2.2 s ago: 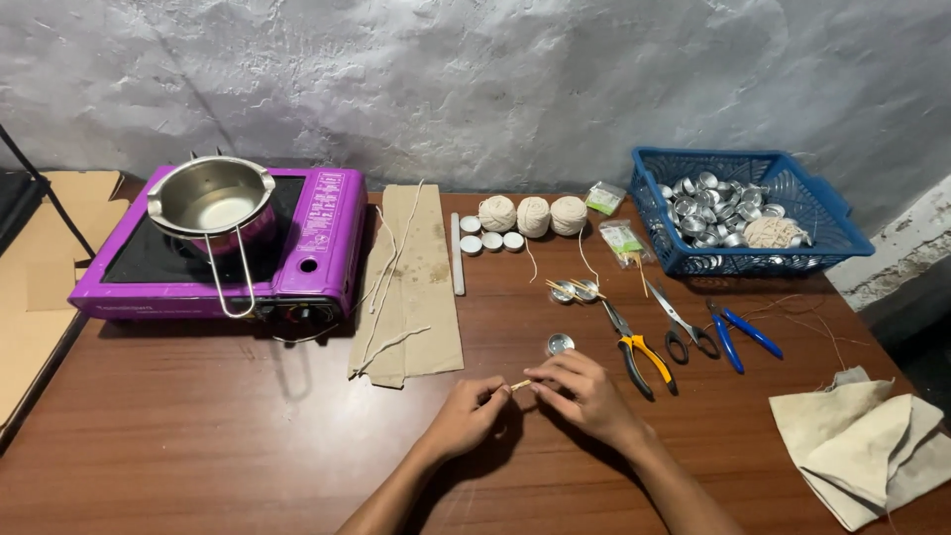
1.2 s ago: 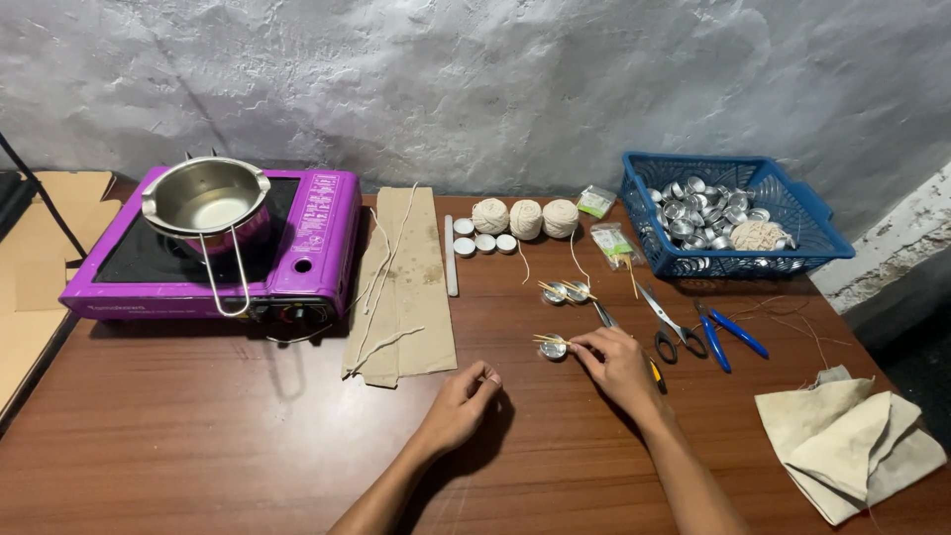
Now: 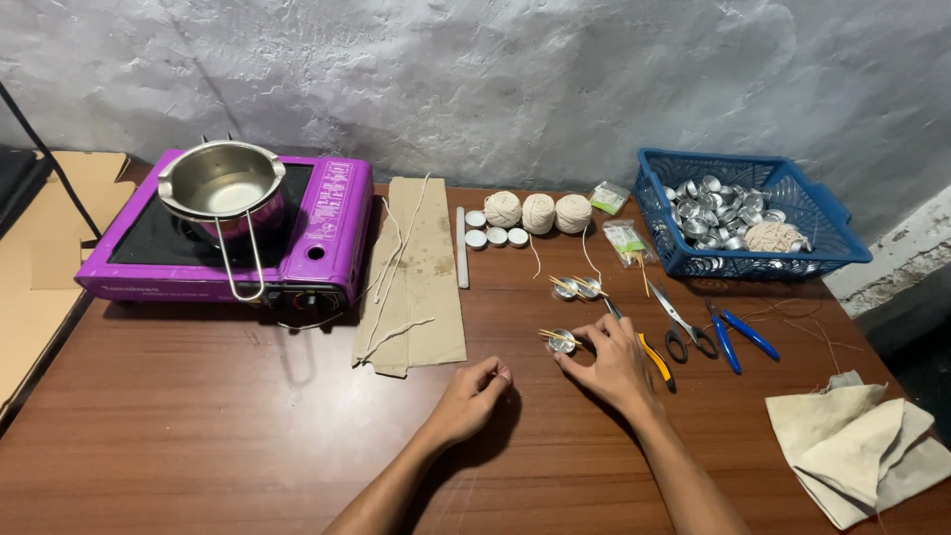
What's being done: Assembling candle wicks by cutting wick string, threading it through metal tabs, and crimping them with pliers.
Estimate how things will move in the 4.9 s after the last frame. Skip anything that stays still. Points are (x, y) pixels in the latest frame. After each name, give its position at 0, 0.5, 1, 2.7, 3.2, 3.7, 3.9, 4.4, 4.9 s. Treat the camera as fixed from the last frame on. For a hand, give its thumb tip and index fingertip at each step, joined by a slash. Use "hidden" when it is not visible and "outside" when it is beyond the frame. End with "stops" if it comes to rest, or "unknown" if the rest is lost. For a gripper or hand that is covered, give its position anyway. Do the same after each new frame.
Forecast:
wooden toothpick wick holder: (559, 336) (542, 297) (542, 289) stops
aluminium tealight cup: (562, 343) (545, 303) (543, 295) stops
left hand: (508, 372)/(500, 390) (509, 374)/(503, 391) (509, 376)/(504, 390) outside/(594, 515) unknown
right hand: (558, 357)/(575, 339) (538, 314)/(557, 300) (533, 305)/(561, 295) (530, 329)/(534, 312) (532, 342)/(535, 324) (532, 346)/(536, 326) (533, 344)/(535, 320) (533, 348)/(537, 329) (525, 349)/(534, 326)

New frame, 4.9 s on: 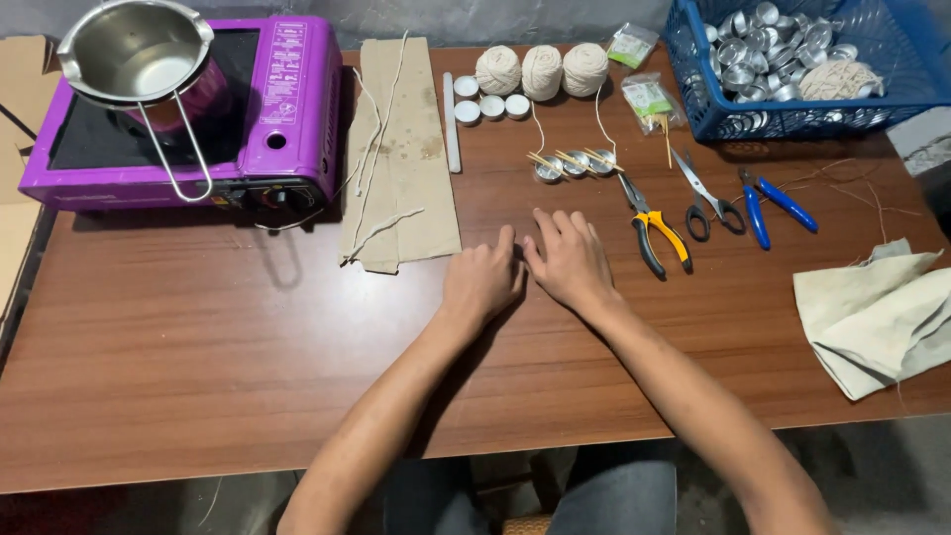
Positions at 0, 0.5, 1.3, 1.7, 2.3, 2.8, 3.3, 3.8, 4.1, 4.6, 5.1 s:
black-handled scissors: (704, 196) (704, 196) (704, 196) (708, 203) (715, 166) (575, 240) (538, 265) (534, 272) (534, 273) (549, 290) (554, 291)
short piece of waxed wick string: (380, 227) (380, 227) (380, 227) (395, 224) (407, 210) (471, 238) (478, 239) (487, 238) (488, 240) (509, 258) (517, 264)
left hand: (516, 266)/(506, 245) (508, 260)/(508, 258) (401, 206)/(394, 188) (407, 221)/(407, 208) (419, 202)/(424, 197) (487, 230)/(492, 228) (495, 230)/(502, 227) (502, 234)/(504, 228) (505, 233)/(504, 232) (529, 257)/(529, 253) (536, 265)/(535, 261)
right hand: (526, 241)/(536, 215) (531, 255)/(533, 235) (682, 195)/(687, 191) (700, 222)/(727, 218) (719, 206)/(742, 199) (548, 264)/(570, 238) (530, 295)/(555, 284) (530, 304)/(553, 291) (531, 303)/(553, 293) (539, 318)/(564, 332) (543, 316)/(565, 338)

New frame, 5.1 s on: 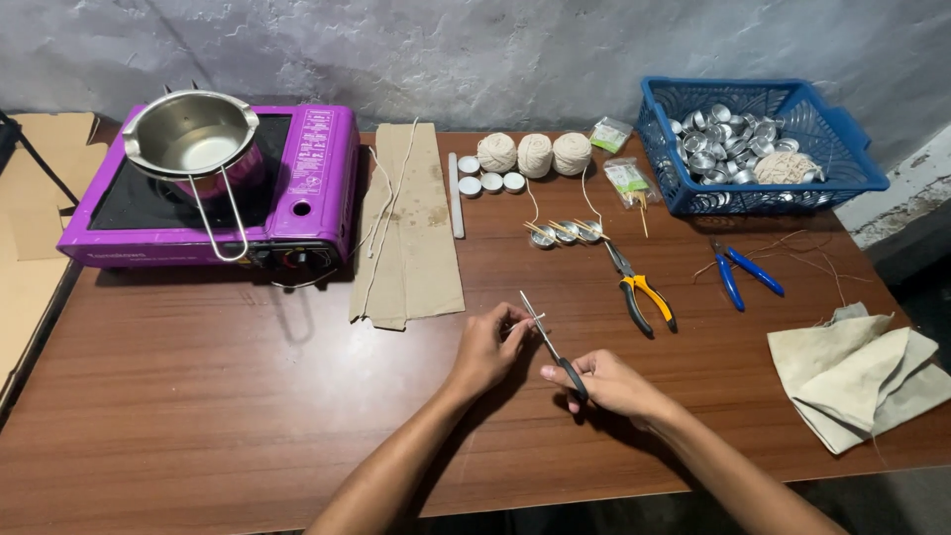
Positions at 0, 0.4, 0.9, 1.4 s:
black-handled scissors: (553, 349) (554, 349) (554, 346) (580, 327)
short piece of waxed wick string: (519, 324) (521, 323) (520, 323) (484, 294)
left hand: (534, 325)/(534, 321) (533, 323)/(531, 321) (535, 322)/(528, 320) (496, 289)/(498, 286)
right hand: (542, 373)/(564, 395) (537, 373)/(564, 396) (537, 368)/(565, 391) (574, 345)/(580, 375)

